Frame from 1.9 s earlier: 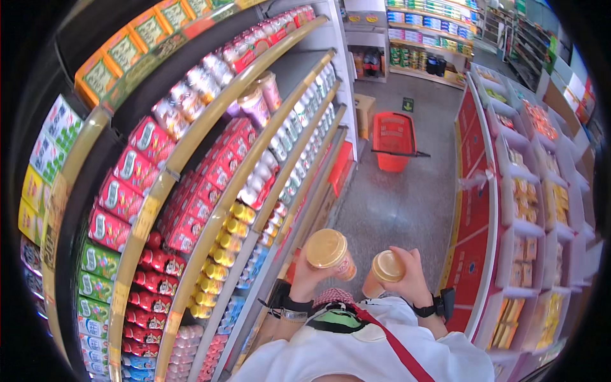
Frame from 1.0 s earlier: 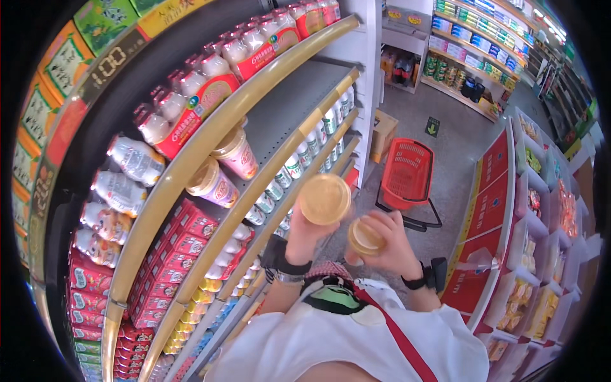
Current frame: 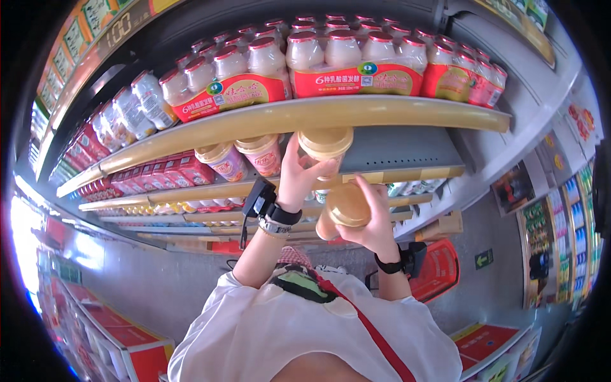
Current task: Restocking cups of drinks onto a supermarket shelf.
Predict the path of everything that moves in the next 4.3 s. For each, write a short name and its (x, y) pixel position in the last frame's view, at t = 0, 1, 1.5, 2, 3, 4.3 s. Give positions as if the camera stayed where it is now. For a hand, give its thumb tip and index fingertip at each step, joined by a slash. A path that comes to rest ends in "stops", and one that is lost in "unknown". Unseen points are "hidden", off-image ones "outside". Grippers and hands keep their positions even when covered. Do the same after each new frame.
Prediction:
orange milk tea cup: (325, 150) (322, 136) (322, 136) (322, 136) hidden hidden
orange milk tea cup: (344, 209) (328, 155) (328, 146) (341, 157) (325, 140) (315, 144)
left hand: (334, 163)/(307, 125) (330, 193)/(301, 156) (337, 203)/(316, 158) (343, 183)/(319, 149) (331, 163)/(306, 135) (328, 161)/(296, 136)
right hand: (337, 227)/(352, 178) (326, 157)/(365, 123) (321, 167)/(362, 124) (366, 140)/(367, 128) (329, 167)/(336, 132) (355, 96)/(346, 94)

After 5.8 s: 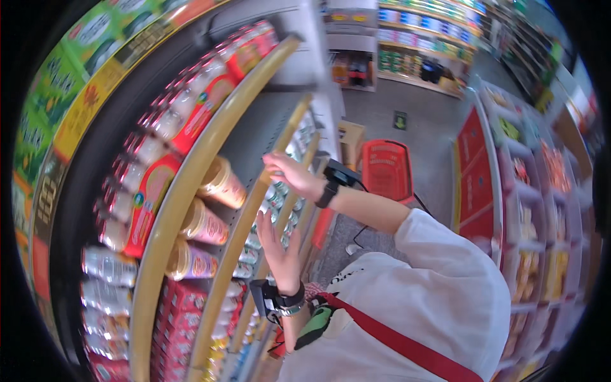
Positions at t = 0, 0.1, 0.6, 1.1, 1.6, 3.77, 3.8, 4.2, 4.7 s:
left hand: (297, 232)/(270, 213) (311, 235)/(289, 210) (380, 259)/(382, 242) (424, 338)/(431, 326) outside unknown
right hand: (270, 157)/(264, 159) (318, 159)/(306, 163) (460, 268)/(449, 266) (461, 337)/(453, 334) outside unknown

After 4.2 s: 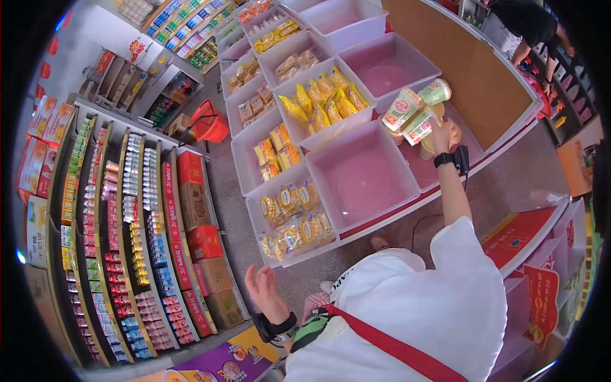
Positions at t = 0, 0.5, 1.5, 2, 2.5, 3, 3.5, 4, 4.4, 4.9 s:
green milk tea cup: (421, 125) (410, 145) (312, 267) (306, 278) (282, 290) (231, 328) (214, 348) (179, 302) (159, 247) (148, 191)
green milk tea cup: (402, 109) (402, 109) (402, 109) (384, 131) (310, 259) (238, 322) (213, 337) (178, 285) (170, 228) (161, 180)
left hand: (262, 274)/(252, 266) (291, 270)/(277, 260) (323, 274)/(303, 258) (320, 281)/(296, 267) (293, 288)/(272, 275) (234, 329)/(221, 317) (217, 348)/(210, 342) (182, 302)/(176, 299) (161, 249)/(158, 244) (151, 193)/(149, 188)
right hand: (428, 120)/(448, 117) (409, 135)/(427, 123) (392, 107)/(424, 105) (374, 125)/(401, 106) (314, 265)/(304, 215) (251, 323)/(228, 286) (223, 339)/(202, 315) (185, 291)/(174, 270) (176, 234)/(170, 209) (163, 184)/(164, 163)

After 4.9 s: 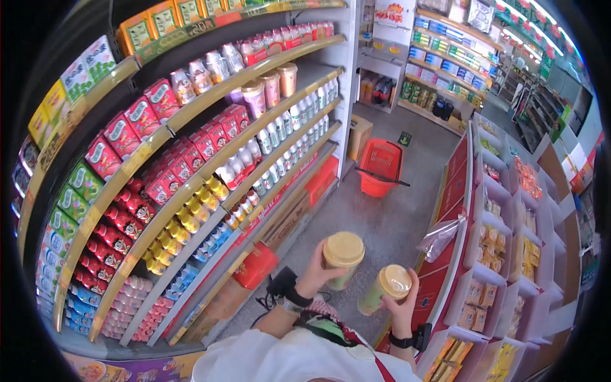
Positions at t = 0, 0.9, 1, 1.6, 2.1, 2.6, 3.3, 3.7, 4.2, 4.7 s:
green milk tea cup: (343, 258) (359, 140) (357, 139) (335, 103) (312, 103) (310, 100) (309, 101) (307, 100) (311, 95) (320, 74)
green milk tea cup: (387, 288) (392, 148) (389, 141) (369, 104) (335, 64) (322, 61) (310, 66) stops
left hand: (346, 271)/(335, 237) (365, 148)/(343, 138) (364, 147)/(343, 138) (343, 113)/(328, 103) (322, 115)/(302, 107) (321, 111)/(298, 105) (322, 111)/(298, 107) (318, 110)/(296, 107) (320, 103)/(301, 101) (311, 95)/(293, 93)
right hand: (384, 297)/(410, 269) (397, 152)/(394, 135) (392, 146)/(389, 129) (377, 109)/(378, 95) (343, 70)/(348, 58) (328, 64)/(332, 54) (313, 67)/(311, 57) (318, 68)/(320, 58) (326, 111)/(312, 97) (316, 89)/(315, 77)

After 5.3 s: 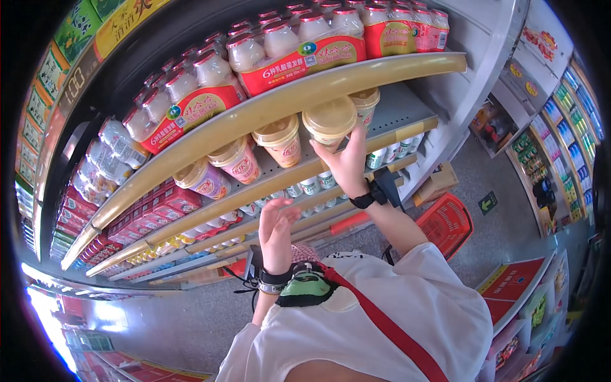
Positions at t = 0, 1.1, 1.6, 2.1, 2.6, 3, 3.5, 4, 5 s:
green milk tea cup: (330, 122) (320, 116) (312, 111) (299, 103) (308, 112) (308, 112) (308, 112) (309, 111) hidden
green milk tea cup: (364, 106) (364, 106) (364, 106) (364, 106) (357, 100) (350, 95) (351, 97) (345, 103) (345, 103)
left hand: (285, 219)/(282, 199) (284, 223)/(281, 207) (283, 224)/(280, 209) (283, 224)/(280, 210) (286, 223)/(285, 208) (285, 228)/(282, 214) (288, 224)/(284, 211) (275, 230)/(270, 218) (269, 246)/(275, 235)
right hand: (315, 141)/(343, 113) (309, 131)/(344, 112) (313, 138)/(334, 118) (301, 123)/(316, 111) (348, 117)/(370, 106) (341, 102)/(359, 80) (345, 100)/(369, 83) (300, 126)/(322, 109) (357, 220)/(366, 205)

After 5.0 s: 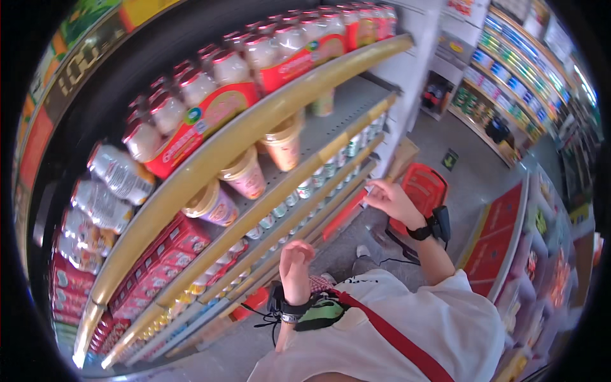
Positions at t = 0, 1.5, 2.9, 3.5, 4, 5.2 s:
left hand: (300, 254)/(300, 241) outside outside unknown
right hand: (366, 199)/(366, 185) outside unknown

